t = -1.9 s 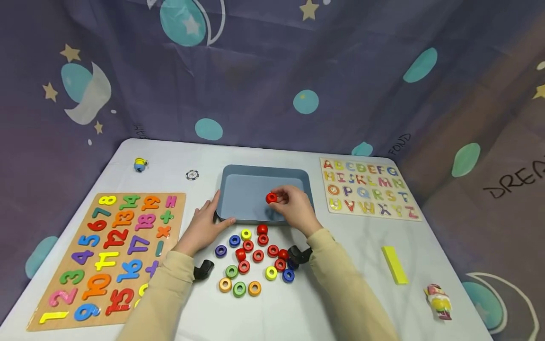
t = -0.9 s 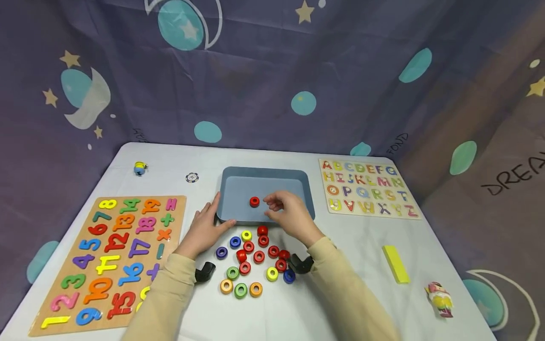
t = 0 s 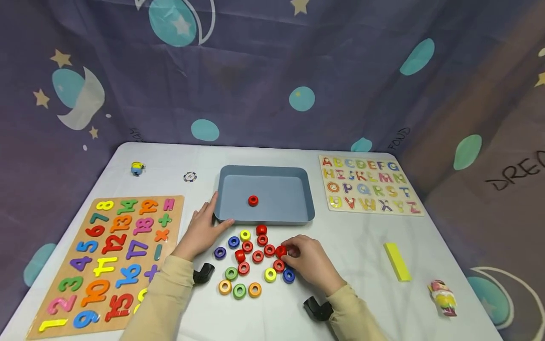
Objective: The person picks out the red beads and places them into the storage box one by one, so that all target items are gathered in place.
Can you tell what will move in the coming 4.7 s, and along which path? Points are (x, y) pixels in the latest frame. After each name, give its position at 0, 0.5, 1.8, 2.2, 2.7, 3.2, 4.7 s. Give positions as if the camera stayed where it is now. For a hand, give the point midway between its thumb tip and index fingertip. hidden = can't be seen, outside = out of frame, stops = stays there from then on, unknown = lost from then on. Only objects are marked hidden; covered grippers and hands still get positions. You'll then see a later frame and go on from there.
red bead: (281, 251) (276, 200) (268, 198) stops
red bead: (269, 250) (269, 250) (269, 251) (269, 251) (281, 212) (280, 201) (279, 201)
red bead: (278, 265) (278, 265) (278, 265) (278, 265) (278, 265) (278, 265) (281, 252)
right hand: (290, 254) (284, 204) (278, 247) (276, 254) (289, 215) (287, 201) (286, 251)

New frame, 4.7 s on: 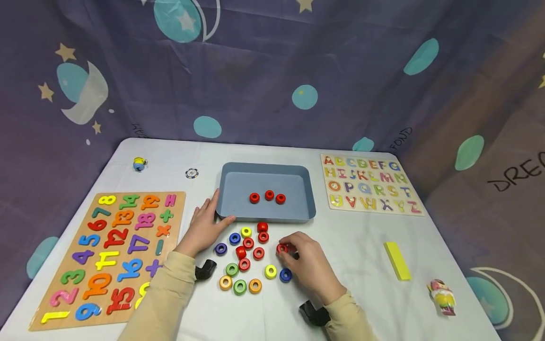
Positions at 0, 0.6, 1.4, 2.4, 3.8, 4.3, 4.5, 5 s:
red bead: (282, 249) (287, 187) stops
red bead: (259, 253) (259, 253) (259, 253) (270, 231) (271, 208) stops
red bead: (263, 237) (263, 237) (263, 237) (263, 237) (264, 237) (270, 245) (280, 232) (293, 200)
right hand: (286, 248) (292, 186) (277, 211) (275, 234) (268, 240) (273, 248) (285, 233) (299, 200)

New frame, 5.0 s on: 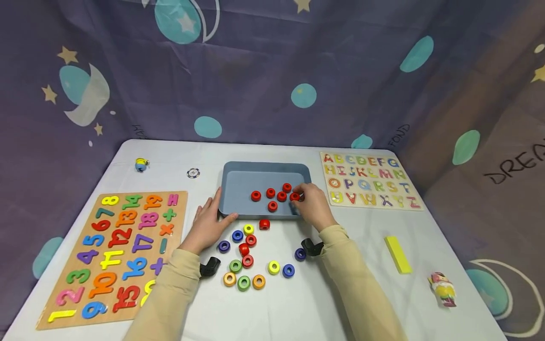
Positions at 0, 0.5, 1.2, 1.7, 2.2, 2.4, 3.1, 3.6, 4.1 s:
red bead: (264, 224) (264, 224) (263, 225) (267, 230) (260, 203) (256, 207) stops
right hand: (300, 198) (297, 199) (270, 225) (273, 233) (268, 204) (265, 204) (269, 216) (255, 261) (258, 257)

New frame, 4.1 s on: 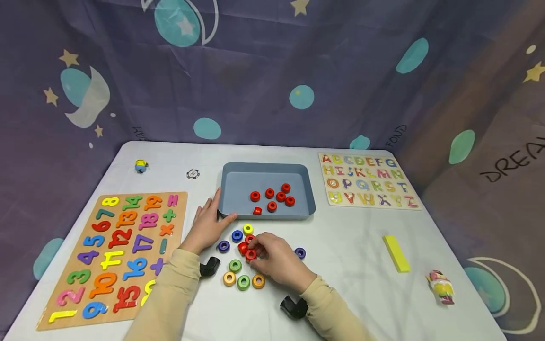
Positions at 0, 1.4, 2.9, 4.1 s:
red bead: (251, 255) hidden hidden (283, 208)
red bead: (243, 248) (243, 248) (266, 197) (263, 202)
right hand: (257, 256) (272, 216) (270, 198) (257, 246)

